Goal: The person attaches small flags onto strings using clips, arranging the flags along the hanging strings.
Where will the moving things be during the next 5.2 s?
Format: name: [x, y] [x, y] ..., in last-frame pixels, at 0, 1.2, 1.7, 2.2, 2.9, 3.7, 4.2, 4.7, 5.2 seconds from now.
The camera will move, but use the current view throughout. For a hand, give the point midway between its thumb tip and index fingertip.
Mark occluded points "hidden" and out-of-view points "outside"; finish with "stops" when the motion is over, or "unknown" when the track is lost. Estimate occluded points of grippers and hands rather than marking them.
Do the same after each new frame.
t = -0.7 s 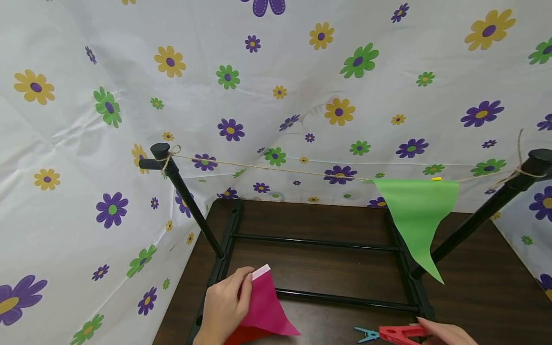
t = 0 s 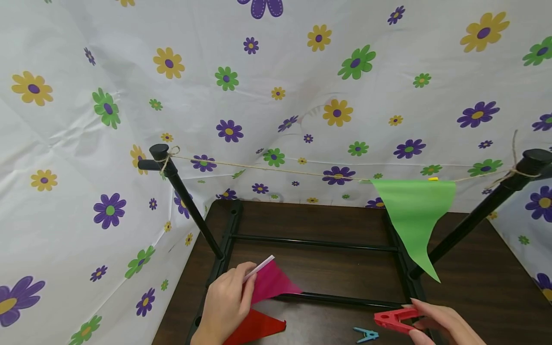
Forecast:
pink triangular flag: [271, 282] [279, 277] [278, 270] [285, 268] [284, 264] [282, 261] [271, 262] [271, 260] [281, 261]
red clothespin: [396, 319] [384, 306] [380, 291] [390, 294] [390, 283] [376, 289] [382, 286] [383, 286] [398, 287]
left hand: [259, 277] [260, 272] [262, 261] [264, 261] [258, 259] [253, 253] [246, 254] [244, 255] [254, 256]
right hand: [413, 312] [404, 297] [403, 300] [417, 303] [410, 298] [396, 288] [400, 287] [405, 287] [416, 284]

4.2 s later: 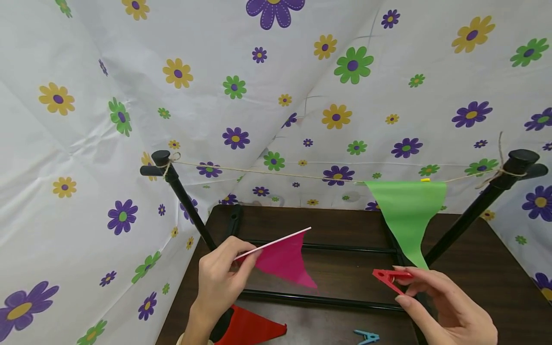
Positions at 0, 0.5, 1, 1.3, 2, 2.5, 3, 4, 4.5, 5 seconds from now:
pink triangular flag: [285, 260] [285, 258] [294, 258] [296, 253] [329, 240] [331, 239] [337, 224] [344, 206] stops
red clothespin: [392, 279] [392, 279] [407, 278] [407, 272] [420, 251] [422, 249] [423, 224] [398, 172] [381, 165] [379, 162]
left hand: [260, 253] [259, 254] [269, 255] [270, 248] [298, 233] [300, 223] [303, 203] [314, 186] [315, 183] [314, 181]
right hand: [409, 279] [413, 279] [425, 275] [425, 269] [445, 248] [447, 242] [450, 221] [416, 161] [398, 153] [394, 150]

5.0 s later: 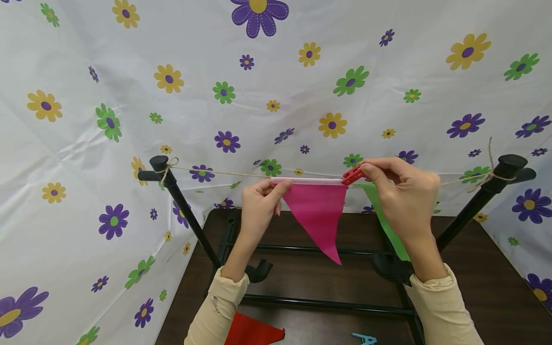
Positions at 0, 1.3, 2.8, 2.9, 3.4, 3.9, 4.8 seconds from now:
red clothespin: [354, 174] [347, 177] [343, 190] stops
left hand: [293, 188] [290, 191] [279, 199] [278, 200] [274, 210] [275, 220] [282, 249]
right hand: [369, 164] [360, 163] [391, 193] [390, 196] [385, 212] [378, 222] [365, 253]

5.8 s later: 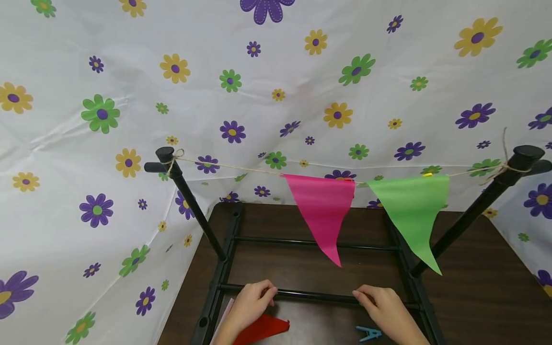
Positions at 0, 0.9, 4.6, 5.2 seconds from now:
red triangular flag: [257, 329] [257, 329] [261, 301] [264, 296]
light blue clothespin: [369, 334] [369, 334] hidden [364, 318]
left hand: [280, 297] [263, 309] [247, 303] [250, 292]
right hand: [357, 300] [361, 321] unknown

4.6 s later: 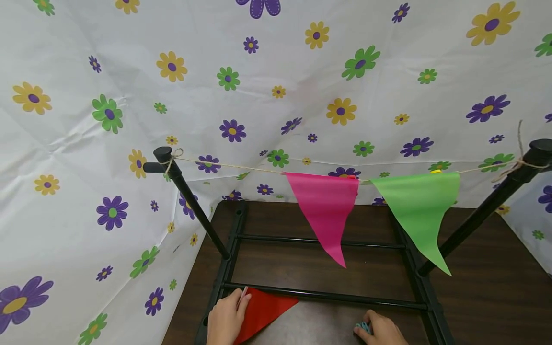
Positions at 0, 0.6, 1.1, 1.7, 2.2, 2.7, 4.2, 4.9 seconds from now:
red triangular flag: [260, 310] [260, 305] [257, 310] [256, 310] [258, 301] [255, 286] [258, 266] [253, 258]
light blue clothespin: hidden [366, 326] [366, 321] [365, 318] [362, 310] [363, 305] [371, 287] [355, 269]
left hand: [250, 304] [253, 293] [254, 288] [251, 292] [253, 283] [249, 268] [246, 258] [241, 249]

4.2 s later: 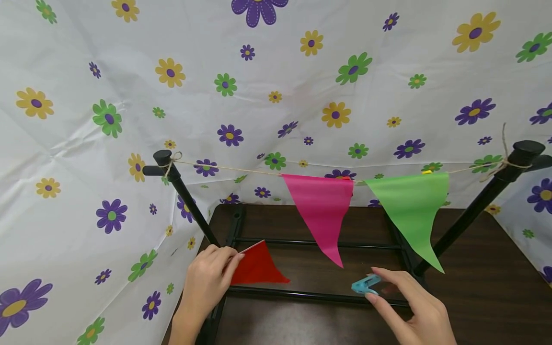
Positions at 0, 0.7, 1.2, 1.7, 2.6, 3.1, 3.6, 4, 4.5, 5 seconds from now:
red triangular flag: [255, 266] [250, 259] [248, 245] [252, 236] [252, 218] [251, 209] [246, 210] [243, 202] stops
light blue clothespin: [366, 285] [350, 267] [344, 250] [347, 239] [339, 217] [330, 201] [321, 194] [314, 192] [313, 183] [311, 182]
left hand: [244, 259] [239, 250] [235, 236] [235, 227] [229, 206] [220, 192] [217, 188] [214, 178] [214, 170] [216, 165]
right hand: [374, 286] [362, 270] [358, 252] [361, 241] [353, 218] [342, 204] [332, 193] [327, 190] [327, 183] [325, 180]

